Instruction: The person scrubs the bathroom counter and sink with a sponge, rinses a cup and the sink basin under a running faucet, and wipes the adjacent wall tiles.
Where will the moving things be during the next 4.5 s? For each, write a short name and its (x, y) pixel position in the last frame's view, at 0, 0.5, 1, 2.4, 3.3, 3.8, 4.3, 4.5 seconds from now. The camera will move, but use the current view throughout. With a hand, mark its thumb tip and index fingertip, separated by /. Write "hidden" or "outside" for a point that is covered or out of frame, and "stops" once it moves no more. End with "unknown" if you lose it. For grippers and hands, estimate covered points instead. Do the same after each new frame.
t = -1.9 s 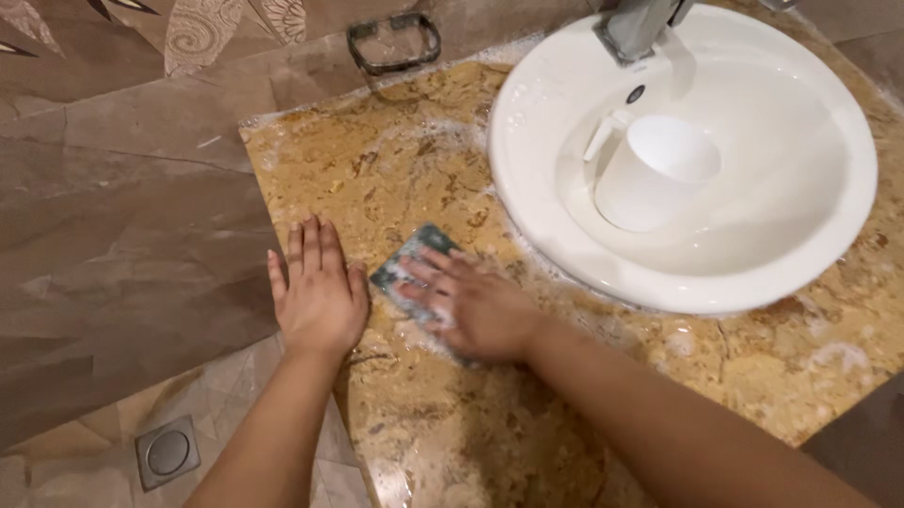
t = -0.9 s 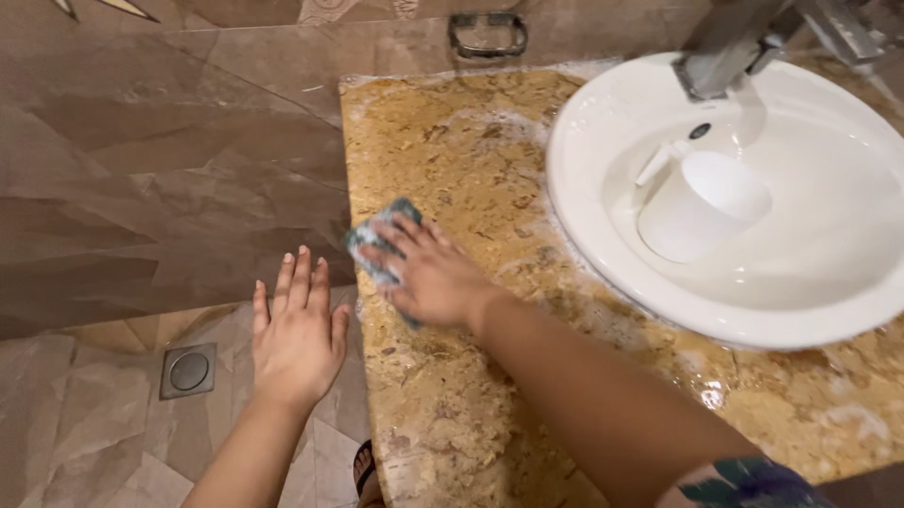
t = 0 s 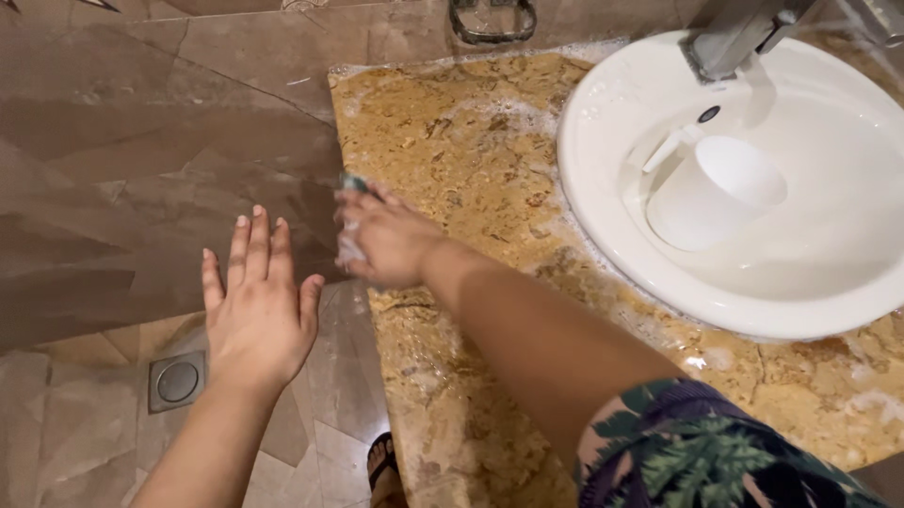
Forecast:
green scouring sponge: (353, 212) (364, 246) (464, 128) (516, 89) (518, 204) (451, 245) (489, 348) (485, 400)
left hand: (316, 278)/(276, 222) (324, 226)/(294, 165) (338, 184)/(321, 125) (399, 180)/(381, 124) (432, 216)/(420, 158) (425, 245)/(408, 199) (447, 338)/(436, 287) (455, 394)/(445, 329)
right hand: (342, 263)/(347, 246) (357, 297)/(346, 257) (425, 134)/(451, 99) (483, 98)/(507, 64) (503, 226)/(521, 181) (432, 280)/(443, 229) (459, 398)/(474, 331) (449, 463)/(463, 386)

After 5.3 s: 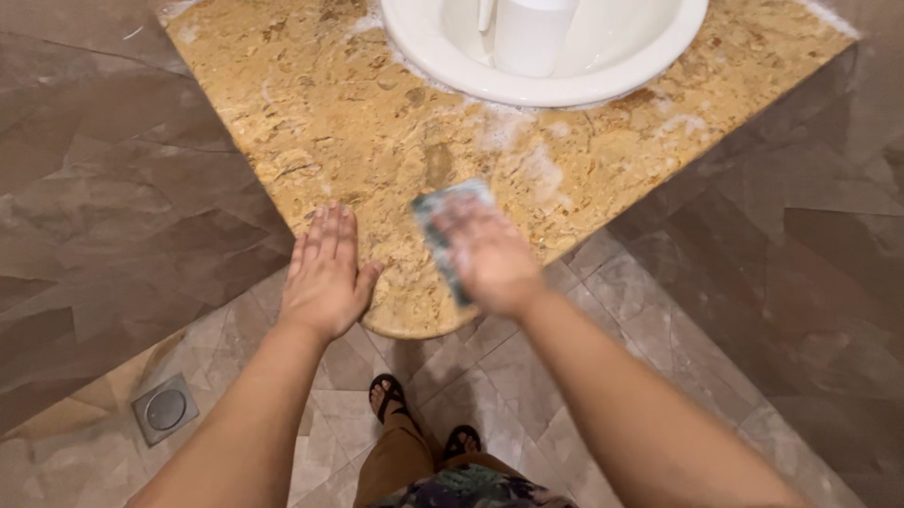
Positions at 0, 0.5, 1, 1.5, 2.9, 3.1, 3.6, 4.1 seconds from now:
green scouring sponge: (452, 229) (403, 239) (510, 154) (350, 125) (307, 114) (336, 63) (239, 78) outside
left hand: (378, 261)/(346, 209) (370, 250)/(350, 201) (315, 203)/(301, 150) (294, 136)/(283, 89) (266, 118)/(217, 78) (258, 110)/(210, 66) (216, 87)/(168, 44) (238, 43)/outside
right hand: (444, 247)/(439, 205) (391, 270)/(388, 223) (469, 155)/(503, 130) (332, 150)/(336, 108) (307, 144)/(287, 113) (334, 90)/(315, 54) (245, 115)/(222, 74) outside

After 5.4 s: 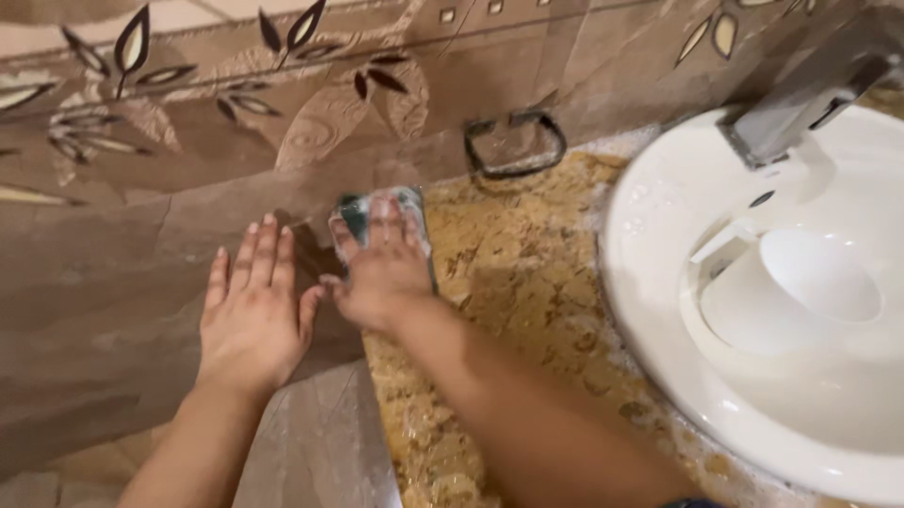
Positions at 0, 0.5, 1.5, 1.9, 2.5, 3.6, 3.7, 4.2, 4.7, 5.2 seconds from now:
green scouring sponge: (381, 229) (351, 240) (554, 208) (553, 241) (560, 214) (586, 176) (602, 161) (515, 211) (599, 168) (525, 163)
left hand: (317, 290)/(283, 230) (287, 290)/(251, 229) (474, 292)/(451, 237) (517, 276)/(486, 221) (512, 272)/(481, 221) (509, 268)/(477, 216) (508, 268)/(476, 217) (479, 268)/(439, 218) (490, 299)/(442, 252) (490, 298)/(443, 250)
right hand: (320, 284)/(331, 219) (335, 299)/(335, 289) (563, 200)/(575, 176) (556, 255)/(574, 215) (548, 252)/(543, 210) (571, 232)/(563, 213) (569, 204)/(580, 172) (500, 251)/(487, 204) (623, 175)/(614, 168) (476, 164)/(472, 159)

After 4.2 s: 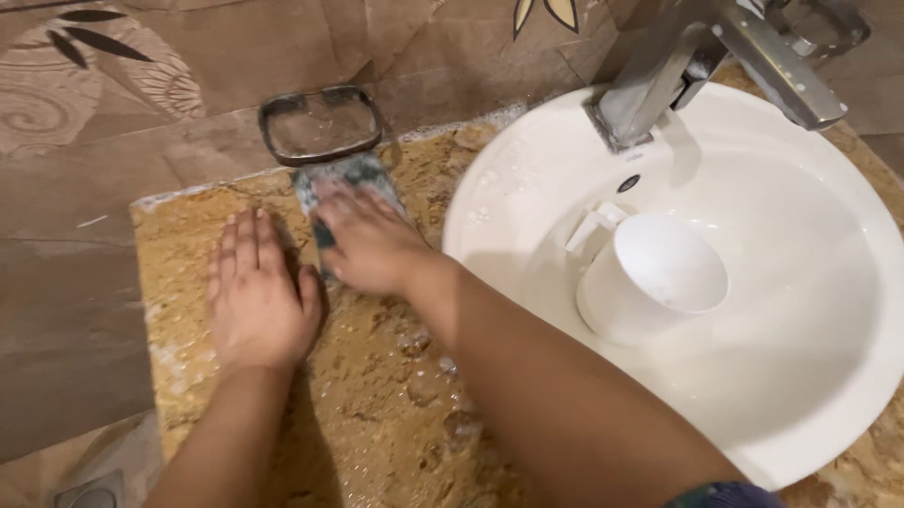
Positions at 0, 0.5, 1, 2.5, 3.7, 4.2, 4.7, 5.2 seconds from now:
green scouring sponge: (346, 202) (405, 151) (344, 147) (366, 237) (177, 303) (392, 408) (418, 447) outside
left hand: (307, 268)/(255, 212) (313, 303)/(258, 250) (315, 302)/(260, 249) (238, 302)/(192, 242) (140, 346)/(99, 285) (208, 457)/(170, 385) outside outside
right hand: (327, 247)/(313, 194) (425, 159)/(430, 151) (276, 147)/(279, 142) (333, 267)/(360, 220) (165, 364)/(163, 295) (368, 457)/(372, 380) (390, 493)/(400, 409) outside

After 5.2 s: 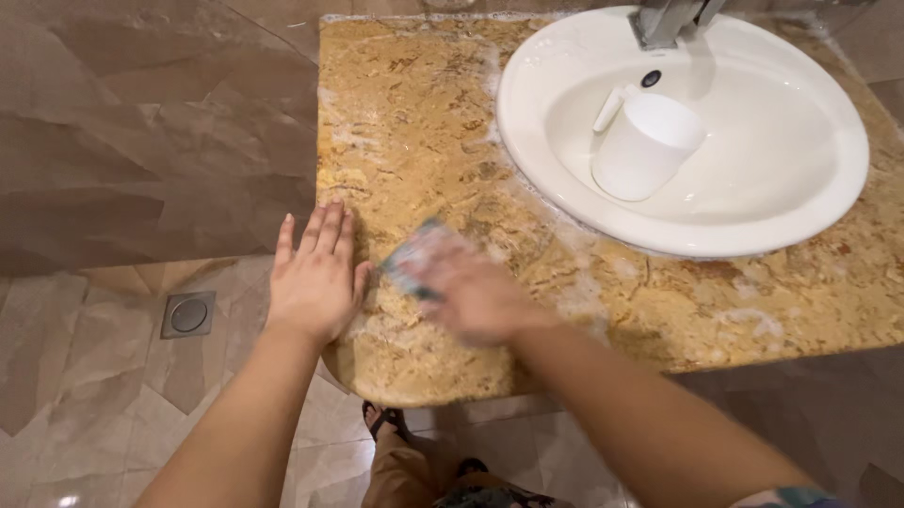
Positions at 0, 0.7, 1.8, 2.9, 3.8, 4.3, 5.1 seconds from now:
green scouring sponge: (427, 262) (393, 310) (342, 239) (547, 278) (605, 273) (665, 296) (680, 286)
left hand: (365, 264)/(344, 210) (354, 319)/(332, 262) (238, 274)/(216, 218) (496, 338)/(468, 280) (501, 337)/(473, 279) (500, 338)/(475, 279) (506, 321)/(473, 269)
right hand: (426, 306)/(403, 266) (369, 354)/(374, 297) (299, 284)/(311, 247) (531, 309)/(529, 259) (601, 294)/(593, 249) (636, 316)/(646, 268) (678, 310)/(673, 266)

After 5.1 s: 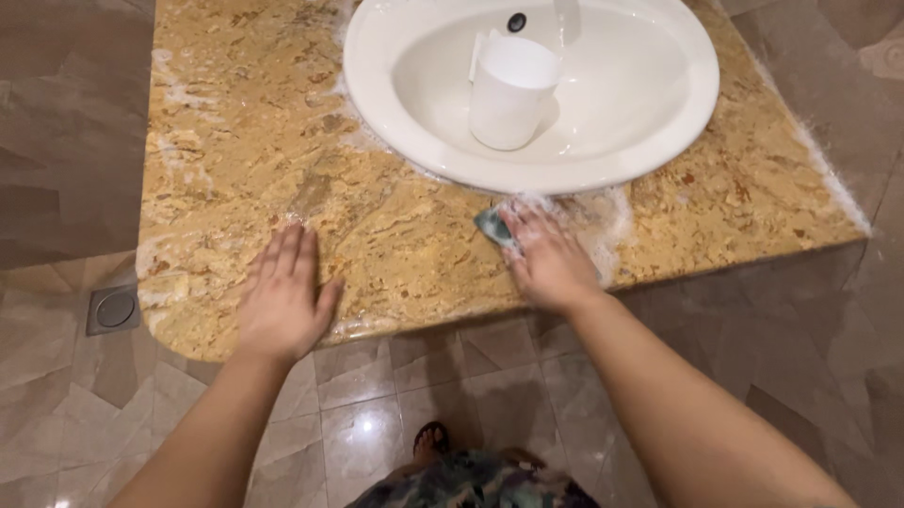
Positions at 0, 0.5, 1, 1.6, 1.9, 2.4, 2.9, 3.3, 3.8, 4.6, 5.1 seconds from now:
green scouring sponge: (511, 226) (499, 228) (650, 220) (618, 225) (672, 201) (683, 206) (702, 189) (762, 184) (729, 181) (601, 47) (498, 97)
left hand: (340, 274)/(307, 226) (457, 249)/(435, 200) (473, 241)/(441, 199) (537, 223)/(515, 177) (574, 226)/(552, 182) (625, 215)/(601, 169) (630, 216)/(608, 166) (627, 221)/(607, 165) (603, 203)/(601, 155) (513, 65)/(481, 26) (501, 88)/(475, 84)
right hand: (507, 249)/(507, 207) (495, 253)/(493, 206) (604, 220)/(621, 192) (631, 224)/(612, 198) (659, 225)/(652, 213) (675, 223)/(666, 184) (678, 201)/(680, 165) (740, 189)/(738, 159) (696, 197)/(713, 163) (628, 1)/(614, 11) (506, 108)/(503, 117)

